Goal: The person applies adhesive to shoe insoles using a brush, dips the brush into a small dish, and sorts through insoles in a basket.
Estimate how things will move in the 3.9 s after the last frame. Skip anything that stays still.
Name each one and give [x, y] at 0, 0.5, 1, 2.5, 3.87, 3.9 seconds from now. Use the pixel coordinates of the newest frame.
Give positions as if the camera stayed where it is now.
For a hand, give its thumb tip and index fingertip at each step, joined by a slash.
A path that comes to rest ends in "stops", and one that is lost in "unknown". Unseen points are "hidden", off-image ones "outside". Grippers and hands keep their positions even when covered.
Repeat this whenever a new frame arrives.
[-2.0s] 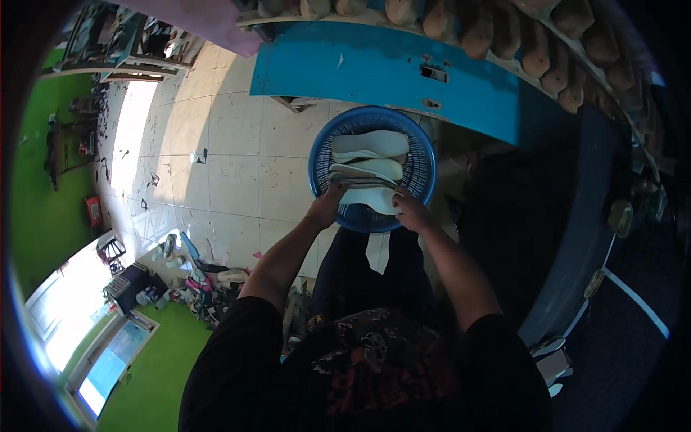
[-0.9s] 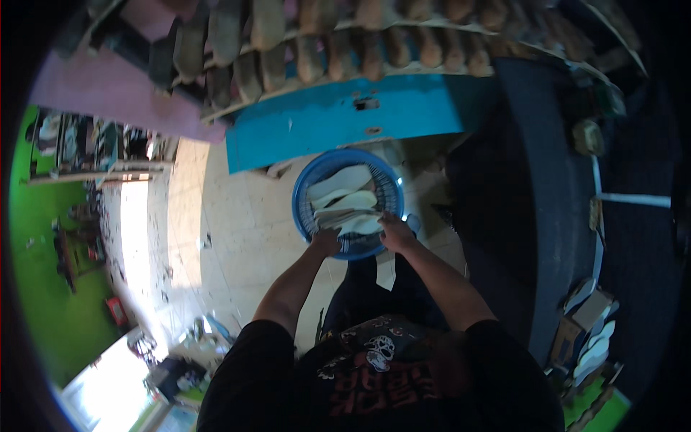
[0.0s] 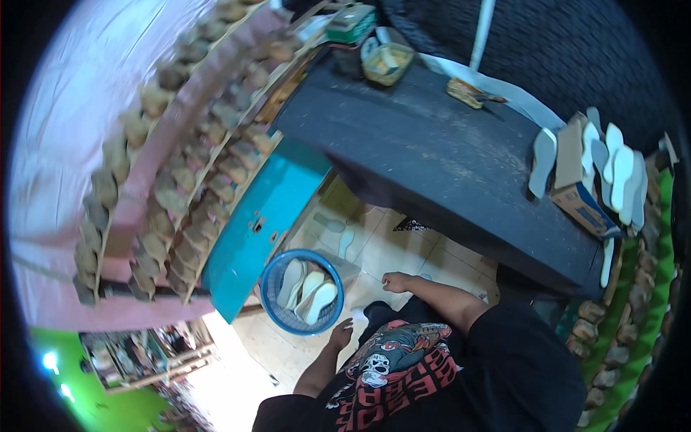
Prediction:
tan insole with grey back: [542, 163] [542, 163] [542, 163] [543, 161] [503, 165] [499, 164]
left hand: [352, 327]/[351, 316] [408, 235]/[412, 225] [430, 173]/[439, 167] [524, 165]/[520, 163] [496, 141]/[508, 165] [492, 142]/[504, 165]
right hand: [383, 290]/[383, 282] [403, 260]/[403, 256] [422, 230]/[420, 229] [525, 181]/[537, 167] [519, 158]/[518, 154] [517, 157]/[516, 154]

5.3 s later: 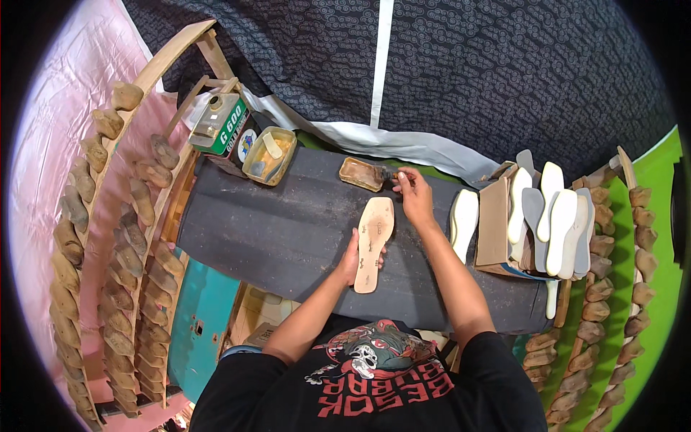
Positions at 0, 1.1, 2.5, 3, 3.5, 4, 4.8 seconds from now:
tan insole with grey back: [371, 244] [370, 231] [377, 232] [378, 230] [383, 230] stops
glue brush with reddish-brown handle: [391, 176] [400, 149] [386, 204] [386, 202] [399, 188] [413, 173] [417, 177]
left hand: [353, 228]/[384, 238] [349, 212]/[383, 217] [363, 211]/[396, 218] [364, 208]/[398, 216] [367, 208]/[399, 218] [371, 211]/[407, 215] [372, 211]/[406, 208]
right hand: [400, 174]/[399, 170] [411, 144]/[408, 140] [388, 199]/[387, 190] [393, 193]/[393, 184] [400, 190]/[403, 181] [416, 168]/[416, 163] [422, 169]/[423, 165]

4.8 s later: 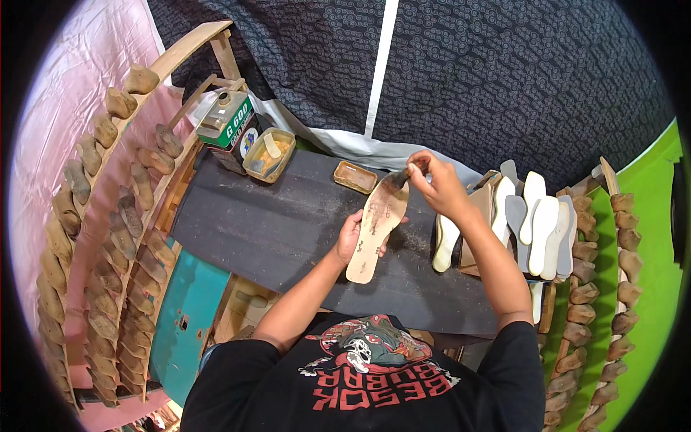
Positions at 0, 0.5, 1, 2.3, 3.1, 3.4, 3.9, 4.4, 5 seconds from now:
tan insole with grey back: [375, 228] [373, 231] [374, 229] [364, 236] [359, 241] [355, 234] [361, 234] stops
glue brush with reddish-brown handle: [406, 174] [395, 181] [407, 174] [389, 168] [380, 174] [396, 175] [394, 216] [393, 211] [401, 207]
left hand: [362, 209]/[395, 208] [360, 207]/[393, 208] [360, 205]/[392, 211] [352, 215]/[382, 216] [345, 216]/[375, 216] [341, 211]/[371, 217] [346, 212]/[374, 224] [344, 212]/[374, 223] [347, 214]/[378, 229]
right hand: [410, 168]/[411, 165] [400, 176]/[403, 174] [404, 176]/[408, 170] [390, 169]/[392, 166] [379, 171]/[381, 165] [397, 174]/[401, 159] [395, 220]/[400, 207] [395, 217]/[401, 203] [403, 213]/[408, 203]

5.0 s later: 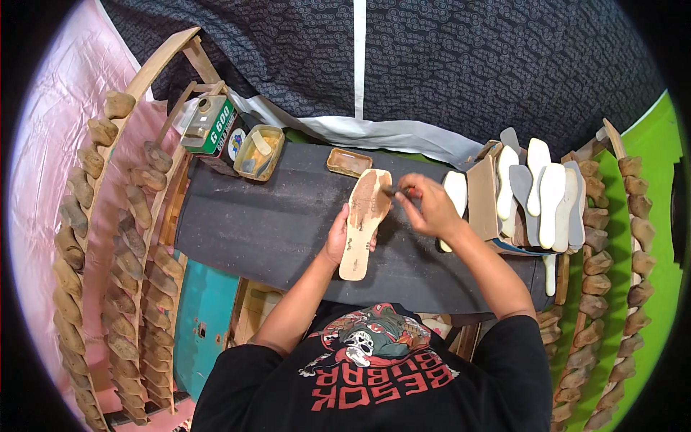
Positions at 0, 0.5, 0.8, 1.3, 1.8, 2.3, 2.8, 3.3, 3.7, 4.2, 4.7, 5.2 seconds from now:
tan insole with grey back: [363, 224] [366, 224] [362, 223] [362, 221] [365, 222] [333, 228] [314, 232] [339, 228] [355, 228] stops
glue brush with reddish-brown handle: [398, 191] [410, 176] [384, 221] [395, 191] [403, 169] [370, 161] [366, 157] [370, 163] [387, 166] stops
left hand: [345, 203]/[378, 215] [347, 202]/[381, 216] [343, 201]/[375, 215] [345, 200]/[377, 214] [346, 201]/[380, 213] [313, 209]/[343, 212] [293, 216]/[323, 216] [320, 210]/[349, 213] [336, 209]/[366, 215] [332, 210]/[364, 221] [331, 209]/[362, 218] [336, 209]/[367, 220]
right hand: [402, 196]/[405, 186] [410, 181]/[415, 171] [387, 225]/[389, 213] [398, 195]/[402, 183] [402, 175]/[409, 162] [370, 167]/[375, 157] [367, 150]/[370, 146] [374, 160]/[377, 152] [388, 168]/[391, 161] [383, 165]/[386, 156] [384, 161]/[388, 154] [388, 161]/[392, 154]

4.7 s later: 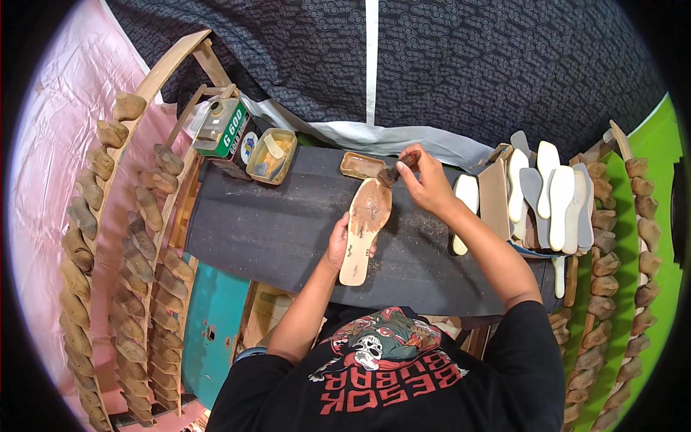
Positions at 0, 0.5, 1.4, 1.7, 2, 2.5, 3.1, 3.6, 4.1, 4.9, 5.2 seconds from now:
tan insole with grey back: [363, 231] [367, 233] [371, 238] [370, 237] [369, 236] [365, 237] [369, 239] [365, 238] [348, 232] [356, 225] [358, 221]
glue brush with reddish-brown handle: [397, 168] [400, 167] [392, 176] [401, 177] [390, 183] [370, 213] [376, 196] [369, 175] [377, 161] [390, 176] [388, 198]
left hand: [345, 212]/[375, 221] [350, 213]/[380, 224] [354, 218]/[383, 230] [354, 217]/[383, 230] [354, 216]/[382, 229] [349, 214]/[379, 226] [354, 216]/[382, 227] [347, 220]/[375, 229] [330, 218]/[359, 215] [336, 213]/[362, 213] [338, 209]/[366, 212]
right hand: [399, 165]/[402, 159] [402, 165]/[406, 158] [400, 177]/[401, 167] [402, 178]/[404, 169] [391, 185]/[393, 176] [371, 217]/[370, 208] [374, 194]/[382, 186] [370, 168]/[377, 163] [377, 157]/[380, 150] [389, 177]/[394, 169] [390, 197]/[394, 188]

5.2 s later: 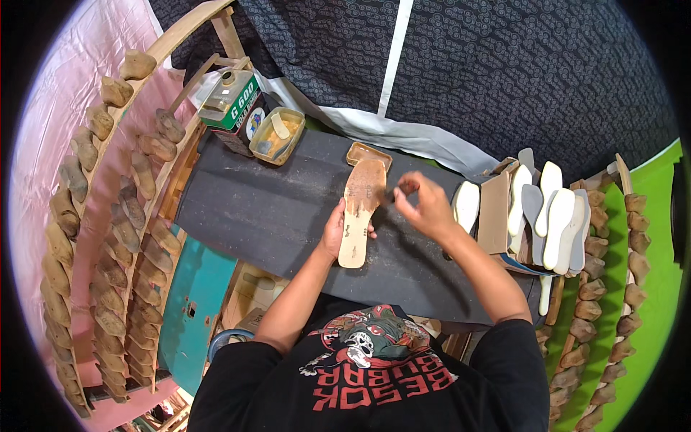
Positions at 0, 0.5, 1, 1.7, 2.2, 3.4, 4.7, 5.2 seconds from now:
tan insole with grey back: [360, 213] [368, 212] [366, 207] [334, 210] [325, 203] [368, 186] [380, 196] [379, 201]
glue brush with reddish-brown handle: [395, 193] [386, 207] [376, 224] [389, 154] [392, 146] [375, 229] [394, 187] [392, 178]
left hand: [341, 198]/[368, 204] [349, 199]/[376, 203] [346, 194]/[373, 198] [315, 199]/[339, 198] [307, 195]/[329, 190] [350, 172]/[377, 172] [354, 178]/[388, 177] [353, 180]/[390, 180]
right hand: [398, 193]/[403, 184] [391, 215]/[394, 204] [382, 237]/[379, 225] [390, 148]/[394, 142] [393, 143]/[399, 136] [379, 232]/[378, 217] [394, 189]/[402, 176] [393, 183]/[402, 170]

